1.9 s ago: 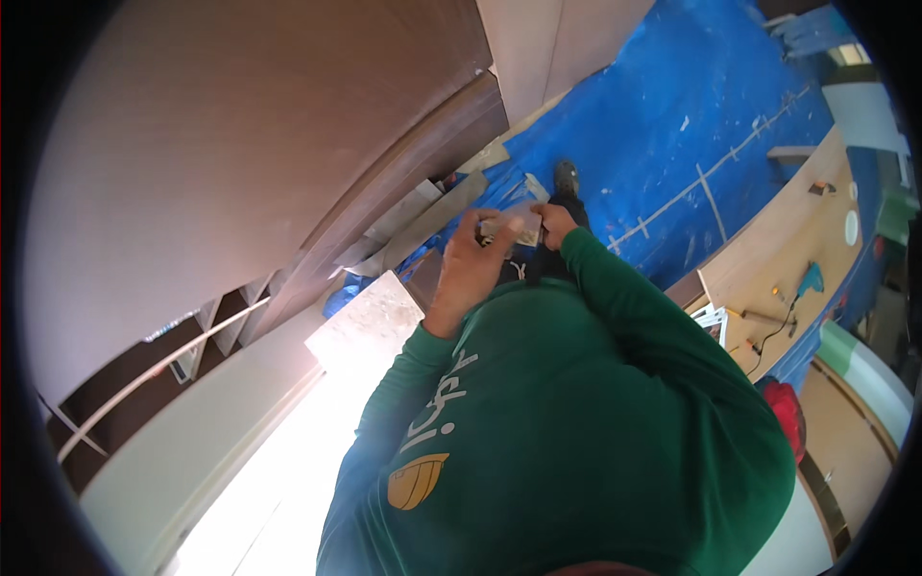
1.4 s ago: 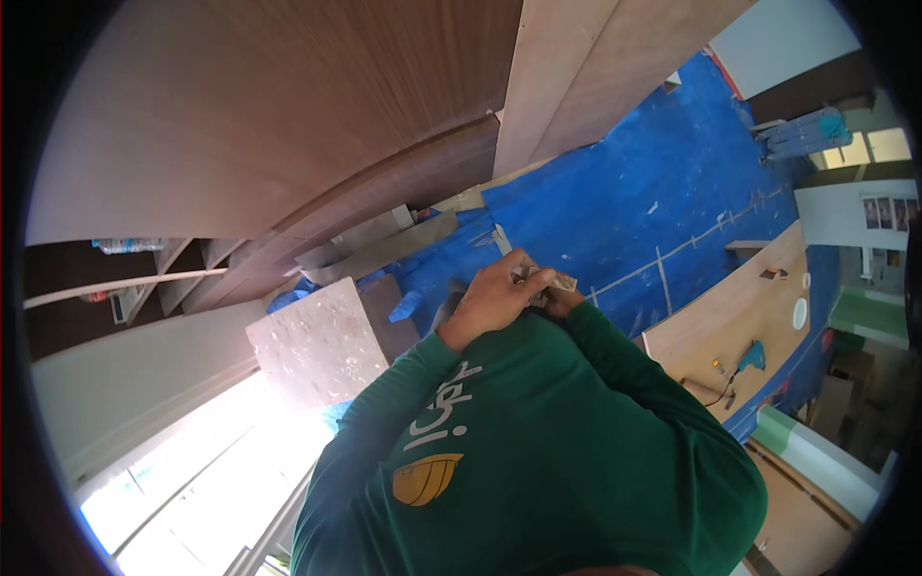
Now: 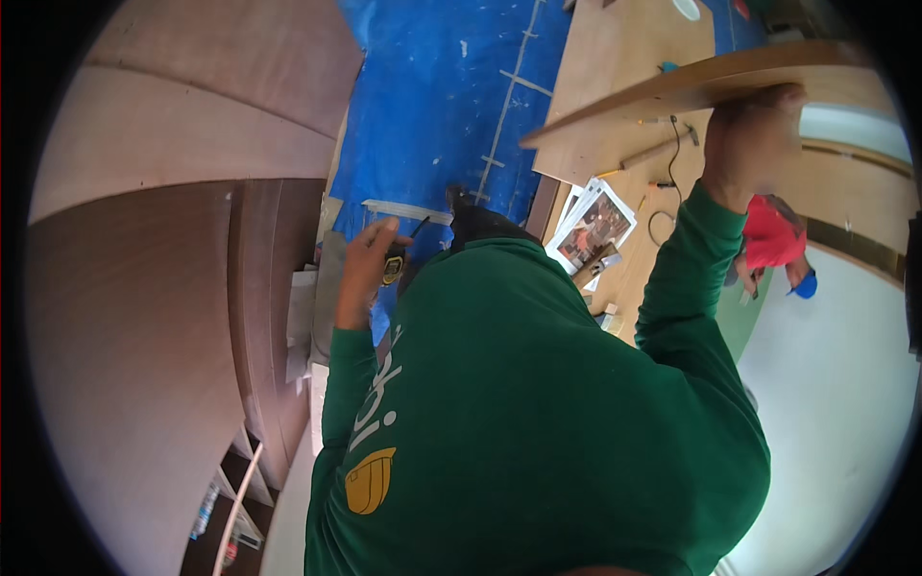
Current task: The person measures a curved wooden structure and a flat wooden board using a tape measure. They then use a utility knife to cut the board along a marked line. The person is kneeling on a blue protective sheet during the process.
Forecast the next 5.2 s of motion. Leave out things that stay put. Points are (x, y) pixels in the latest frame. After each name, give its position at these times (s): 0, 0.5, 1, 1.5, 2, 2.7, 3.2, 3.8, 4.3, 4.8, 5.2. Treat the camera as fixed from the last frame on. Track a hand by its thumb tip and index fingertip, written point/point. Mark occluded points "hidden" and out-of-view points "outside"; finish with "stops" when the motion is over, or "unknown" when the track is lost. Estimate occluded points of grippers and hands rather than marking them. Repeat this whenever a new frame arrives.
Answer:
long flat wooden board: (706, 84) (662, 153) (610, 159) (612, 156) (563, 113) (563, 113) (563, 113) (563, 113) (563, 113) (563, 113) hidden
black and yellow tape measure: (392, 268) hidden hidden hidden (390, 225) (356, 208) (360, 238) (359, 237) (358, 227) (362, 219) (365, 252)
left hand: (392, 219)/(400, 222) (413, 317)/(400, 330) (424, 357)/(430, 367) (391, 333)/(389, 343) (368, 235)/(376, 234) (219, 275)/(208, 278) (214, 270)/(202, 271) unknown
right hand: (771, 76)/(763, 68) (665, 110)/(671, 100) (623, 115)/(629, 138) (614, 125)/(626, 128) (386, 243)/(375, 224) (359, 219)/(341, 197) (367, 244)/(345, 229) (364, 246)/(346, 230) (358, 241)/(350, 219) (361, 232)/(356, 210) (367, 260)/(355, 243)

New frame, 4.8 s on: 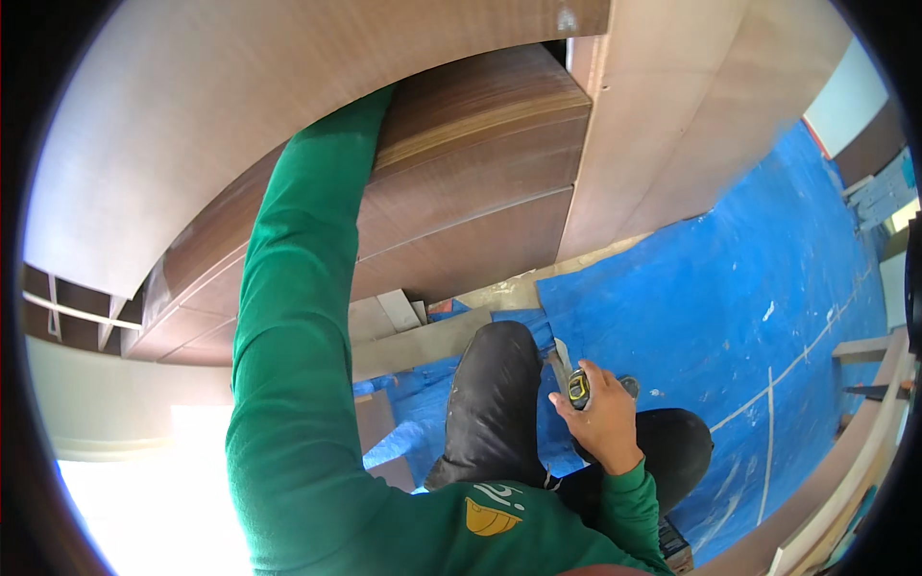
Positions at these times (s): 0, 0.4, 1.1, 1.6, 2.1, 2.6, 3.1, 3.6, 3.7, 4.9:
black and yellow tape measure: (579, 389) (520, 425) (519, 443) (516, 440) (514, 449) (511, 457) (507, 467) (502, 468) (506, 465) (501, 441)
right hand: (557, 400)/(586, 365) (509, 438)/(526, 396) (509, 468)/(509, 416) (502, 466)/(507, 415) (506, 471)/(509, 423) (508, 481)/(509, 427) (504, 486)/(507, 438) (504, 464)/(501, 435) (505, 459)/(505, 433) (500, 439)/(507, 421)

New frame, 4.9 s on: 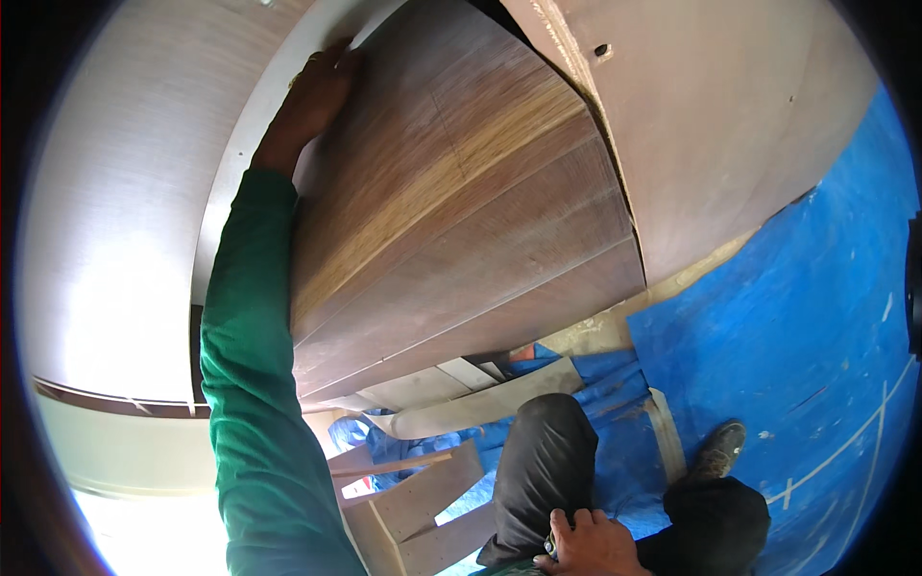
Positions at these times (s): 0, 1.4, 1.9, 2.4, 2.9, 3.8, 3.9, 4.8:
black and yellow tape measure: (552, 544) (581, 518) (608, 488) (593, 489) (589, 491) (605, 500) (614, 523) hidden
left hand: (356, 53)/(343, 33) (354, 54)/(351, 37) (543, 106)/(528, 34) (558, 49)/(516, 51) outside (602, 482)/(601, 470) (593, 492)/(596, 475) (403, 85)/(425, 66)
right hand: (551, 542)/(562, 524) (563, 535)/(591, 497) (594, 506)/(622, 478) (581, 507)/(607, 483) (580, 508)/(603, 485) (587, 506)/(621, 472) (593, 526)/(643, 486) unknown

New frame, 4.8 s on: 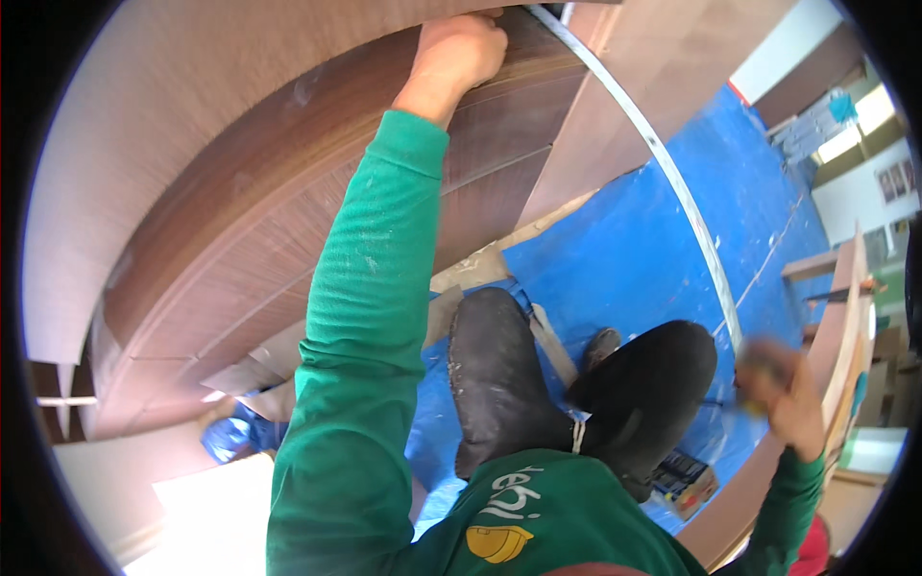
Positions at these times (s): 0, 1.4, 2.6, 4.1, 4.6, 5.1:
black and yellow tape measure: (759, 383) (718, 245) (720, 249) (758, 405) (683, 298) (836, 208)
left hand: (482, 23)/(483, 20) (541, 54)/(542, 33) (519, 44)/(518, 24) (492, 165)/(479, 144) (218, 314)/(246, 311) (155, 314)/(142, 294)
right hand: (740, 376)/(743, 358) (699, 245)/(716, 251) (706, 255)/(716, 258) (739, 403)/(737, 375) (663, 251)/(655, 214) (810, 153)/(806, 137)

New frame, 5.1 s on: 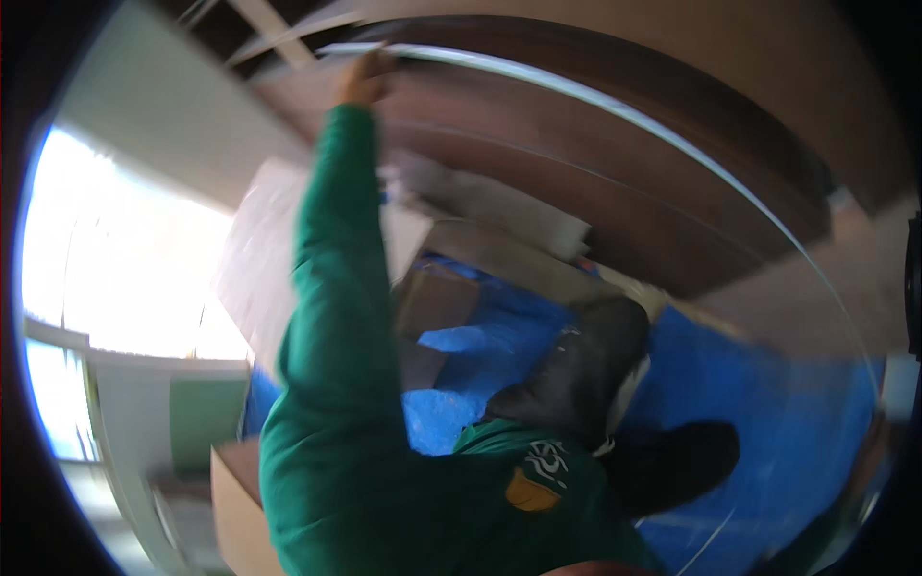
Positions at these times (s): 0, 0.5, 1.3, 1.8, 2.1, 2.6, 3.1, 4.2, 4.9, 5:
black and yellow tape measure: (877, 432) (856, 414) hidden hidden hidden hidden hidden (853, 396) (711, 367) (683, 349)
left hand: (423, 84)/(423, 64) (346, 57)/(341, 60) (330, 46)/(339, 47) (343, 44)/(342, 46) (347, 45)/(344, 50) (349, 47)/(344, 51) (348, 55)/(346, 57) (342, 54)/(341, 60) (555, 204)/(556, 219) (611, 260)/(604, 275)

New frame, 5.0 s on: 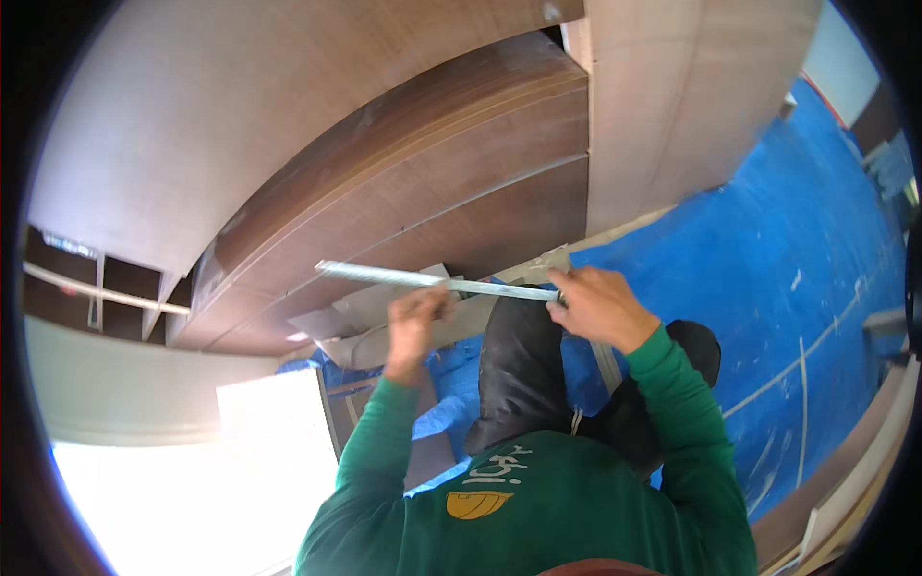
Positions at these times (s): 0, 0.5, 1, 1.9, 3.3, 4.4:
black and yellow tape measure: (563, 298) (602, 310) (590, 322) (659, 309) hidden hidden
left hand: (435, 289)/(445, 302) (538, 232)/(537, 219) (604, 214)/(601, 172) (467, 74)/(457, 64) (446, 65)/(431, 54) (458, 73)/(448, 63)
right hand: (560, 309)/(558, 280) (599, 325)/(595, 281) (587, 338)/(584, 297) (649, 322)/(664, 315) outside outside

